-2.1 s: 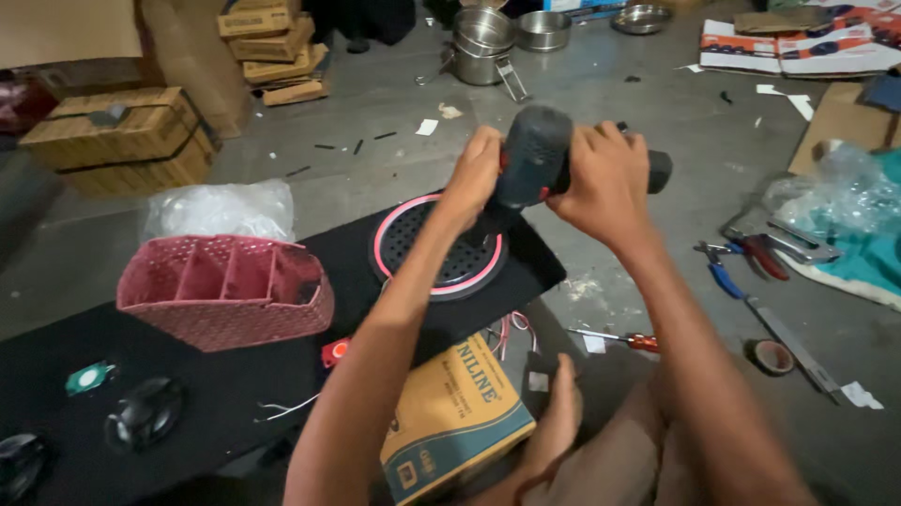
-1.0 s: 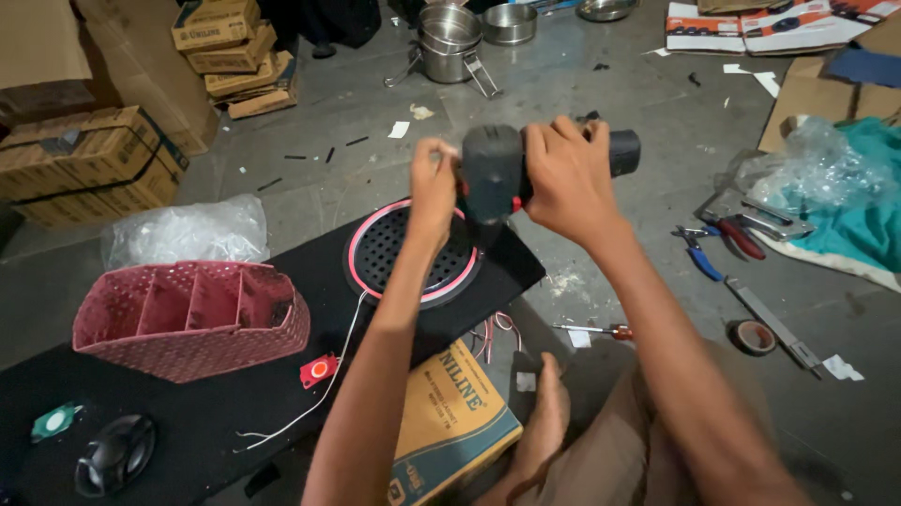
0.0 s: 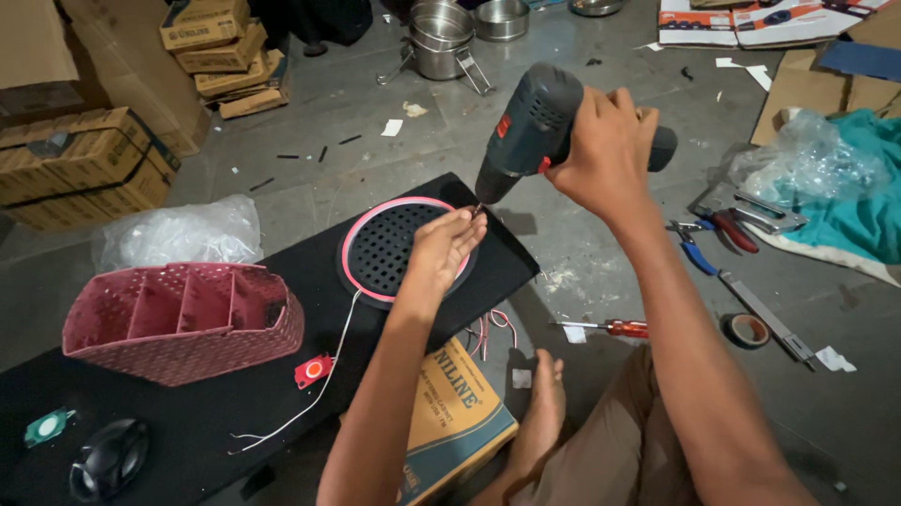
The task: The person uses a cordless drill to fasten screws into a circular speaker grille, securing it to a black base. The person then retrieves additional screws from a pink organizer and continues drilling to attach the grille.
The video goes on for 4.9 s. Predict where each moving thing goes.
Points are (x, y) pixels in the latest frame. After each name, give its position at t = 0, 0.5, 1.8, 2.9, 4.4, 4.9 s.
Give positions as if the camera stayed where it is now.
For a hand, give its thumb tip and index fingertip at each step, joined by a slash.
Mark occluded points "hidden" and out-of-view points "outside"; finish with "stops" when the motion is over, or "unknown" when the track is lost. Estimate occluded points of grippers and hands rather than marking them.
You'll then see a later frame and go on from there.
dark cordless drill: (553, 126) (546, 138) (515, 160) (483, 155) (485, 166) (481, 162)
small metal screw: (476, 211) (474, 218) (470, 243) (466, 246) (462, 251) hidden
left hand: (464, 218)/(472, 213) (469, 226)/(481, 224) (469, 250)/(469, 241) (473, 109)/(469, 118) stops
right hand: (547, 158)/(573, 107) (543, 166)/(565, 116) (535, 182)/(534, 136) (511, 169)/(501, 143) (513, 179)/(503, 150) (494, 207)/(497, 142)

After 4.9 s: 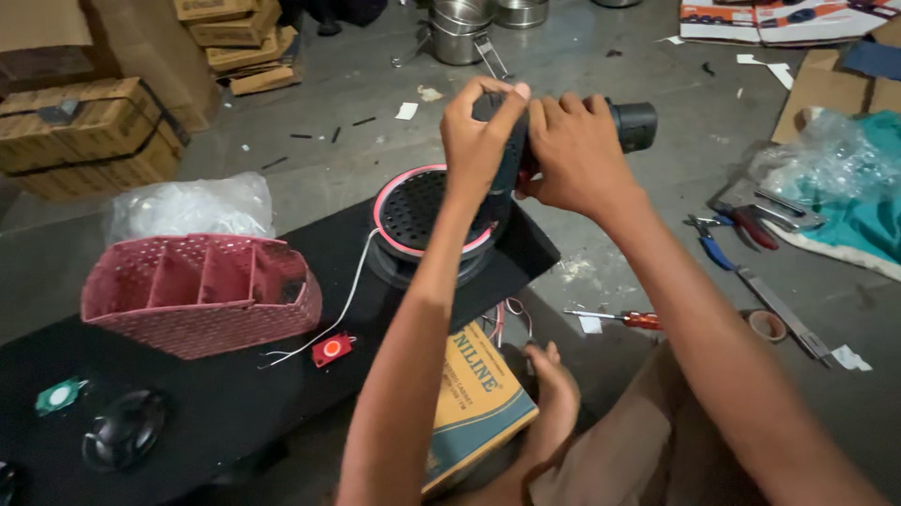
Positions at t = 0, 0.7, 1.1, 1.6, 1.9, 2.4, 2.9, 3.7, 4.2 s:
dark cordless drill: (521, 141) (538, 131) (546, 129) (537, 131) (540, 130) (541, 129) (542, 129) (569, 116) (634, 166)
round black speaker grille with pink rim: (434, 212) (437, 219) (428, 219) (430, 220) (430, 221) (431, 227) (433, 234) (431, 235) (432, 242)
left hand: (523, 88)/(511, 96) (409, 198)/(370, 194) (387, 195)/(370, 209) (390, 196)/(375, 209) (388, 200)/(377, 209) (387, 208)/(374, 208) (402, 225)/(368, 237) (405, 227)/(363, 217) (499, 236)/(497, 225)
right hand: (530, 188)/(539, 121) (543, 185)/(550, 119) (523, 189)/(550, 112) (538, 157)/(529, 90) (547, 143)/(535, 112) (546, 145)/(537, 106) (550, 146)/(538, 105) (570, 138)/(570, 85) (631, 206)/(658, 181)

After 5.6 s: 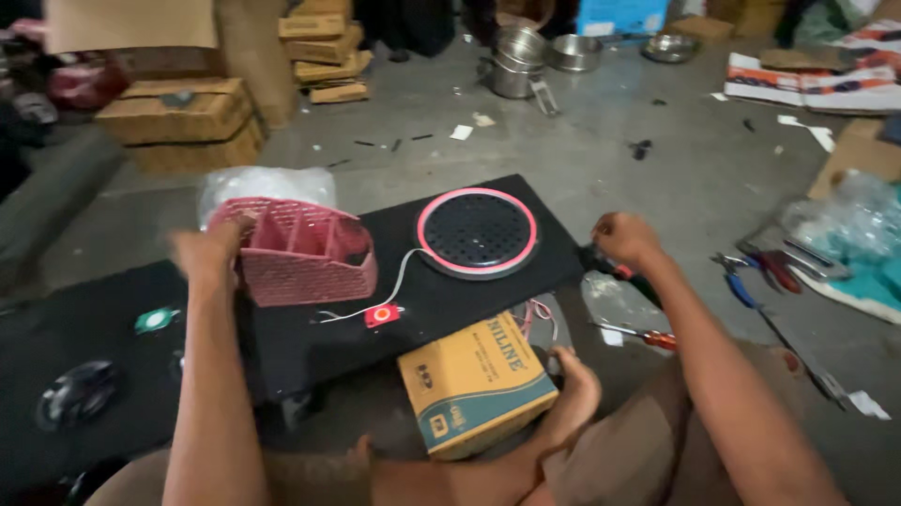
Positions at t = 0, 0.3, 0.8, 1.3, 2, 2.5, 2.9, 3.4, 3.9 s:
dark cordless drill: (617, 264) (656, 275) stops
pink plastic organizer basket: (296, 253) (345, 211) (492, 249) (506, 270) (508, 269) (513, 266) (519, 265) (521, 266) (514, 261)
left hand: (248, 212)/(199, 221) (289, 168)/(290, 146) (471, 186)/(486, 168) (488, 217)/(515, 197) (489, 211)/(519, 190) (490, 209)/(520, 189) (504, 210)/(534, 189) (505, 210)/(538, 190) (496, 206)/(524, 185)
right hand: (595, 236)/(595, 230) (476, 252)/(472, 230) (534, 285)/(529, 264) (532, 322)/(523, 289) (606, 311)/(591, 288) (618, 345)/(584, 306) (514, 337)/(513, 313) (520, 316)/(517, 313) (516, 324)/(506, 310)

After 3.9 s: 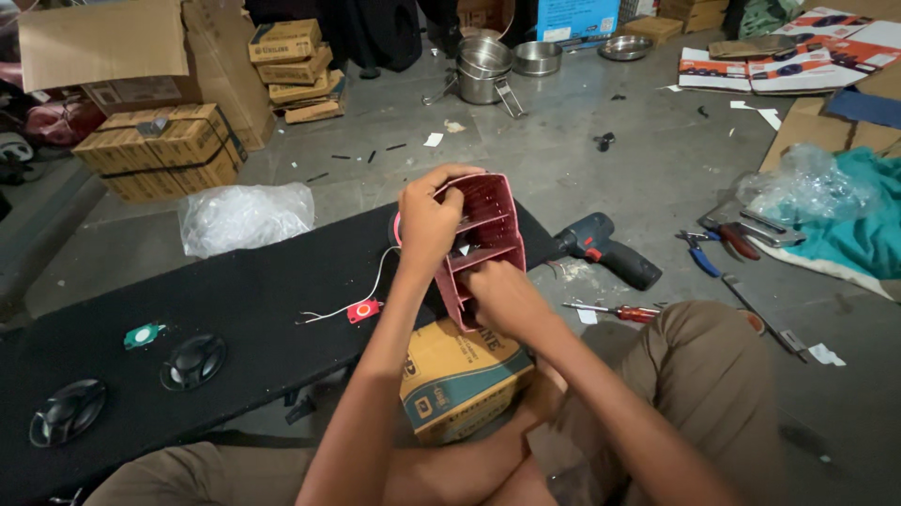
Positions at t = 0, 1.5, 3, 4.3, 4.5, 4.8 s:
pink plastic organizer basket: (479, 247) (465, 251) (464, 243) (497, 253) stops
left hand: (453, 193)/(476, 173) (430, 198)/(450, 178) (439, 176)/(443, 176) (490, 186)/(495, 184) (480, 177)/(487, 176) (464, 173)/(470, 179)
right hand: (484, 305)/(475, 293) (481, 293)/(474, 285) (478, 259)/(478, 250) (475, 290)/(470, 267) (475, 294)/(469, 271) (480, 296)/(482, 283)

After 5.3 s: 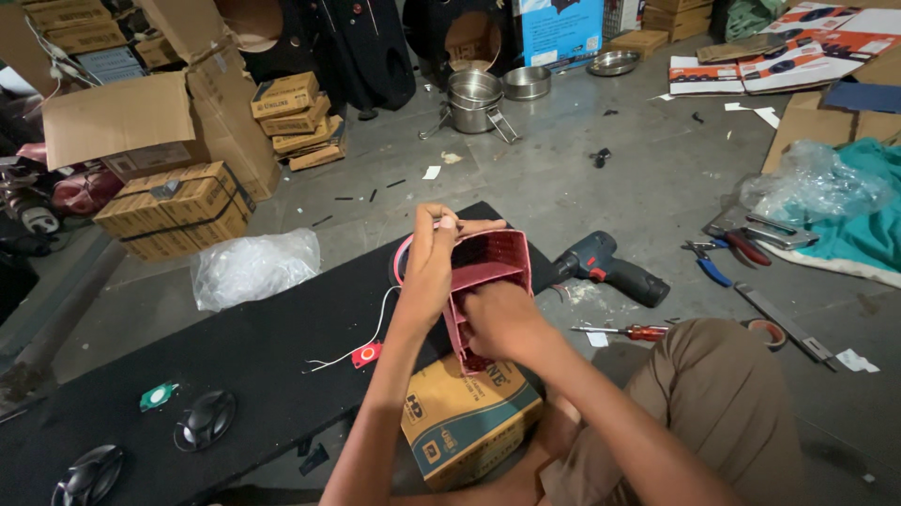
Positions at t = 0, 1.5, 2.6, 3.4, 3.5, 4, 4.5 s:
left hand: (447, 216)/(455, 222) (412, 217)/(421, 221) (425, 215)/(431, 217) (442, 219)/(449, 223) (441, 219)/(448, 222) (445, 218)/(449, 218) (445, 214)/(450, 215)
right hand: (477, 334)/(478, 316) (534, 265)/(527, 261) (476, 329)/(461, 286) (474, 328)/(474, 314) (473, 329)/(475, 313) (485, 318)/(479, 311) (471, 327)/(455, 297)

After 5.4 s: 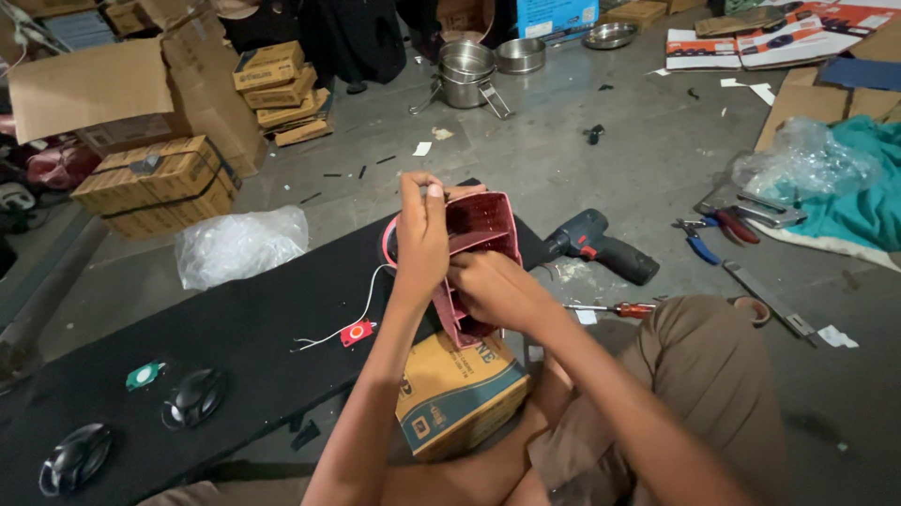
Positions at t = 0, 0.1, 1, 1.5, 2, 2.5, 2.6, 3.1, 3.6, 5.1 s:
pink plastic organizer basket: (477, 264) (478, 263) (468, 267) (467, 264) (458, 265) (454, 265) (455, 267) (470, 263) (483, 272) (488, 270)
left hand: (435, 185)/(440, 187) (436, 185)/(440, 187) (415, 188)/(422, 190) (412, 188)/(419, 188) (396, 190)/(403, 191) (394, 195)/(403, 195) (397, 195)/(406, 195) (423, 190)/(430, 191) (447, 193)/(453, 194) (458, 189)/(465, 192)
right hand: (467, 294)/(446, 278) (468, 294)/(450, 280) (538, 229)/(543, 225) (496, 292)/(480, 281) (523, 246)/(515, 237) (522, 243)/(514, 237) (491, 261)/(486, 246) (457, 319)/(444, 277) (465, 332)/(467, 296) (471, 326)/(467, 285)

